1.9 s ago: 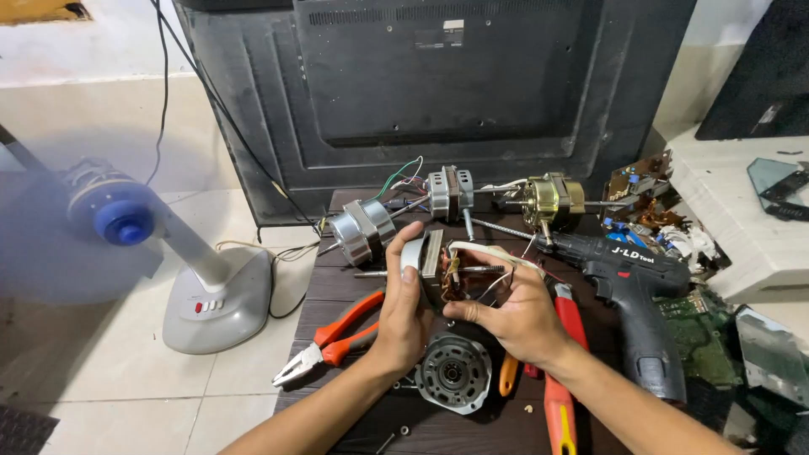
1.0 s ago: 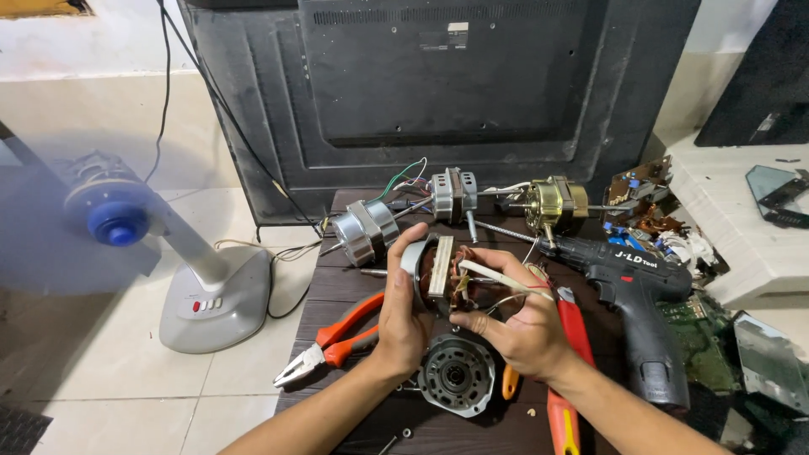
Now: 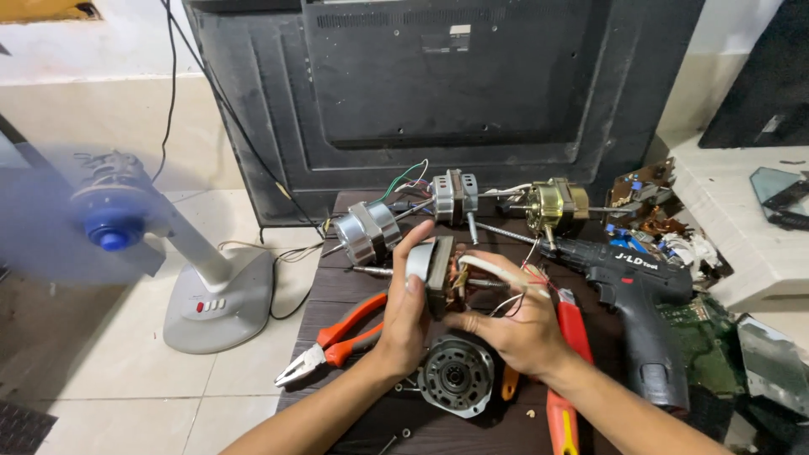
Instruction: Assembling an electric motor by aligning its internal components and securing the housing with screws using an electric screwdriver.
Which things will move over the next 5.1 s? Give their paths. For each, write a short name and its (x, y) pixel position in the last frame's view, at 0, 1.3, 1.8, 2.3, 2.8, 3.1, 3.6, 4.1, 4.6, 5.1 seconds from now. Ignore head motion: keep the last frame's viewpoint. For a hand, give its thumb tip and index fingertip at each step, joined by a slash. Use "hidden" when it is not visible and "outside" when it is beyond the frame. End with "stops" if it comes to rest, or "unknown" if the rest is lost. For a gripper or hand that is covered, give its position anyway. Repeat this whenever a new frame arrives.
silver motor body with copper windings and shaft: (437, 273) (429, 294) (434, 295) (446, 267) (433, 256) (435, 257) (438, 264) (449, 273) (421, 254) (417, 255)
round silver motor end cap: (455, 375) (455, 375) (455, 375) (455, 375) (455, 375) (455, 375) (455, 375) (455, 375) (455, 375) (515, 283)
left hand: (415, 277)/(431, 224) (441, 359)/(430, 252) (427, 333)/(436, 257) (478, 313)/(428, 217) (455, 274)/(418, 209) (459, 281)/(422, 210) (461, 287)/(432, 224) (471, 299)/(445, 231) (436, 265)/(413, 215) (437, 270)/(407, 216)
right hand: (447, 319)/(462, 257) (449, 343)/(467, 264) (448, 342)/(459, 261) (453, 310)/(472, 245) (501, 270)/(491, 256) (545, 162)/(535, 160) (386, 177)/(385, 168) (401, 158)/(402, 167) (455, 448)/(482, 353) (519, 337)/(512, 250)

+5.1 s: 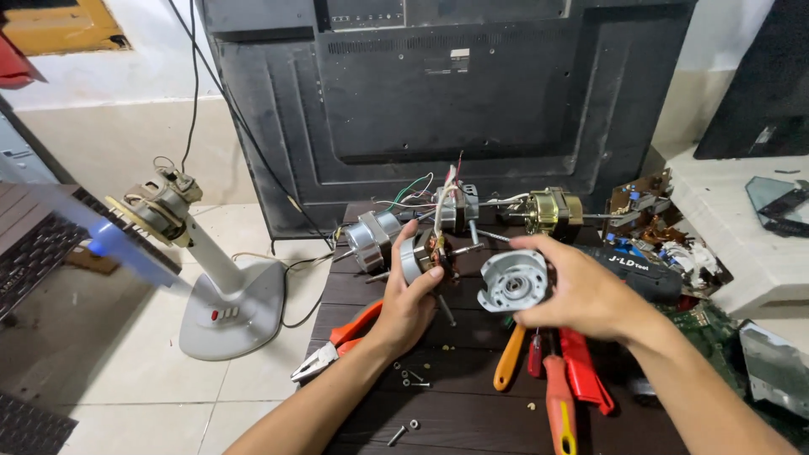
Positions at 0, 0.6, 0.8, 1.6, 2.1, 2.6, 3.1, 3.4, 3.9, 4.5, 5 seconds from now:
silver motor body with copper windings and shaft: (423, 257) (428, 260) (424, 258) (441, 270) (427, 259) stops
round silver motor end cap: (513, 282) (478, 263) (486, 255) (493, 263) (482, 253) (488, 243) (485, 252) (495, 245) (488, 257) (483, 254) (474, 262)
left hand: (441, 269)/(414, 222) (449, 275)/(418, 224) (442, 270)/(415, 227) (459, 286)/(433, 233) (450, 277)/(422, 225) (452, 278)/(422, 224) (446, 275)/(420, 223) (445, 276)/(419, 224) (453, 282)/(418, 223) (447, 279)/(417, 217) (448, 278)/(433, 227)
right hand: (518, 330)/(511, 251) (463, 299)/(476, 238) (487, 257)/(484, 238) (510, 236)/(494, 253) (479, 274)/(487, 256) (489, 267)/(501, 229) (472, 280)/(504, 224) (510, 253)/(498, 227) (520, 256)/(482, 256) (474, 281)/(497, 233) (461, 295)/(492, 235)

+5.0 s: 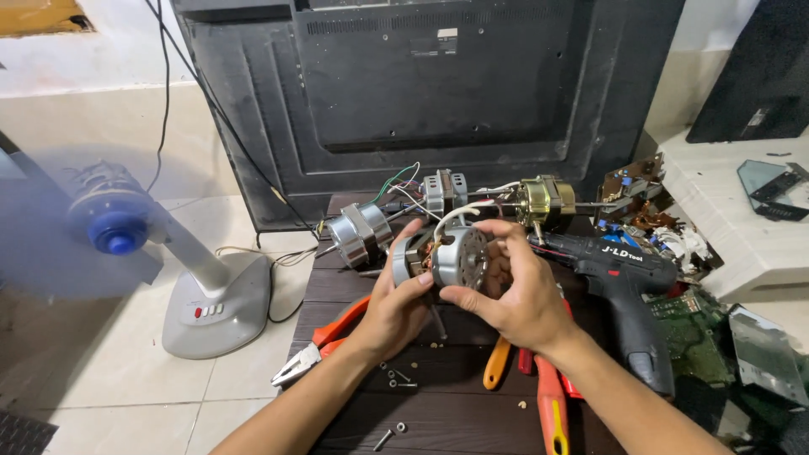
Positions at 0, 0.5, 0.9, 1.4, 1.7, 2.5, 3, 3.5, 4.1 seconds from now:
silver motor body with copper windings and shaft: (413, 259) (422, 261) (425, 265) (427, 268) (427, 271) (410, 261) stops
round silver motor end cap: (460, 259) (464, 263) (458, 268) (458, 269) (458, 270) (437, 260) stops
long silver screw: (408, 385) (408, 385) (408, 385) (408, 385) (408, 385) (408, 385) (408, 385) (403, 387) (421, 370)
left hand: (433, 277)/(417, 222) (440, 283)/(414, 220) (441, 286)/(418, 222) (449, 291)/(426, 220) (445, 294)/(426, 225) (438, 279)/(412, 220) stops
right hand: (446, 296)/(479, 230) (456, 273)/(462, 240) (454, 290)/(464, 236) (450, 288)/(456, 232) (449, 296)/(453, 239) (533, 321)/(520, 315) (537, 358)/(514, 347) (415, 397)/(420, 391) (435, 374)/(435, 377)

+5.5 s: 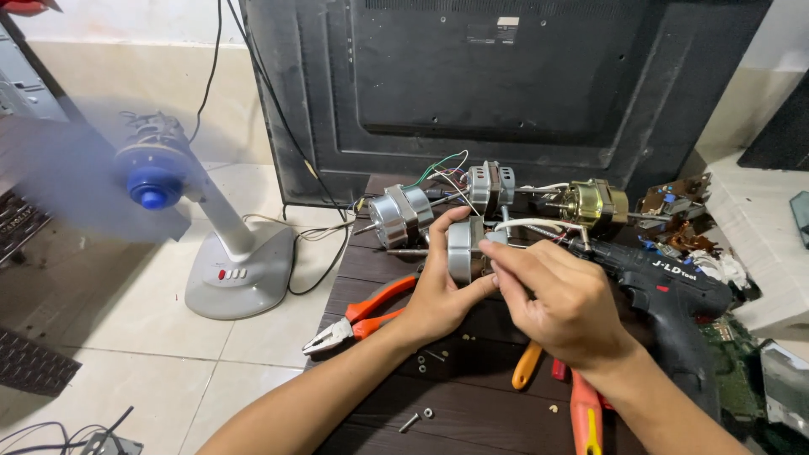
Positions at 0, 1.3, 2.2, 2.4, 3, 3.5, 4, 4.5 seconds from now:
silver motor body with copper windings and shaft: (465, 250) (469, 254) (490, 260) (490, 262) (498, 267) (498, 266) (501, 260) (504, 258)
round silver motor end cap: (496, 240) (501, 246) (521, 271) (520, 269) (528, 283) stops
small steel nut: (415, 351) (415, 351) (415, 351) (415, 351) (415, 351) (456, 280) (490, 265) (490, 268)
left hand: (493, 276)/(460, 206) (503, 280)/(461, 211) (527, 303)/(476, 207) (523, 312)/(466, 206) (408, 348)/(418, 341) (454, 291)/(464, 284) (489, 271)/(492, 260) (490, 273)/(495, 259)
right hand: (499, 261)/(481, 252) (482, 271)/(497, 254) (492, 286)/(512, 269) (492, 285)/(514, 271) (500, 289)/(522, 278) (496, 286)/(518, 271) (496, 287)/(517, 270) (502, 289)/(521, 273)

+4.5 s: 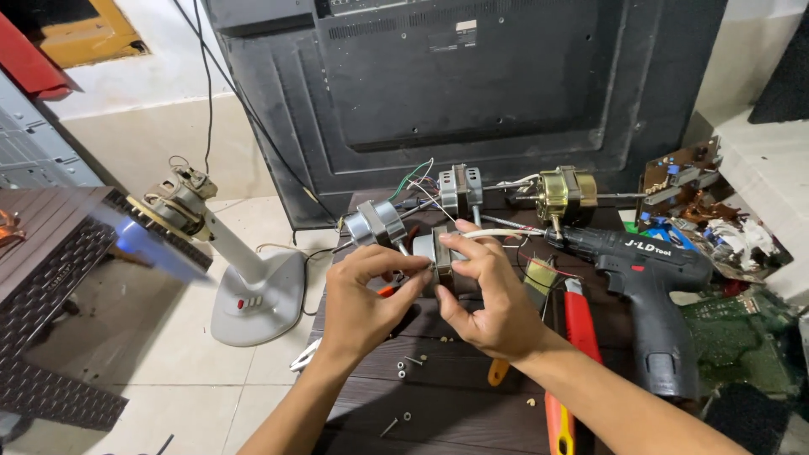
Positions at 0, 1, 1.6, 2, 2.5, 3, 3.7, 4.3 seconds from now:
left hand: (427, 273)/(429, 260) (434, 319)/(445, 285) (429, 341)/(443, 298) (412, 333)/(431, 284) (424, 335)/(420, 322) (430, 277)/(430, 270) (423, 273)/(427, 271) (418, 278)/(421, 275)

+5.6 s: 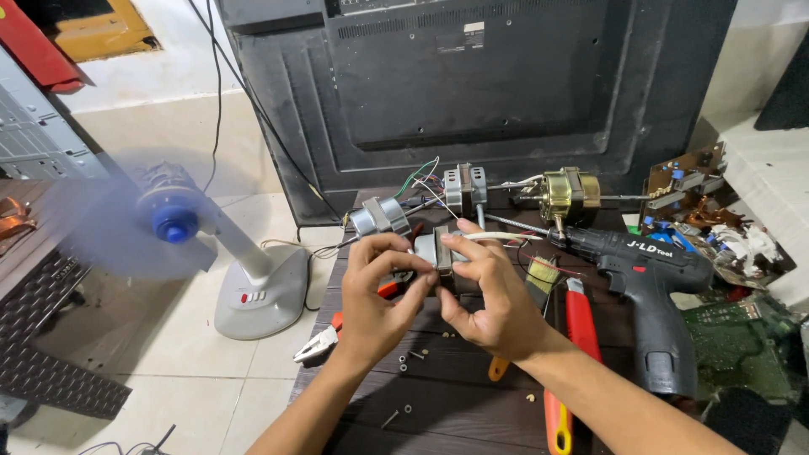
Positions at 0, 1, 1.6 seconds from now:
left hand: (430, 273)/(427, 265) (446, 277)/(422, 271) (449, 284)/(418, 283)
right hand: (439, 289)/(453, 270) (467, 280)/(466, 232) (640, 293)/(651, 307)

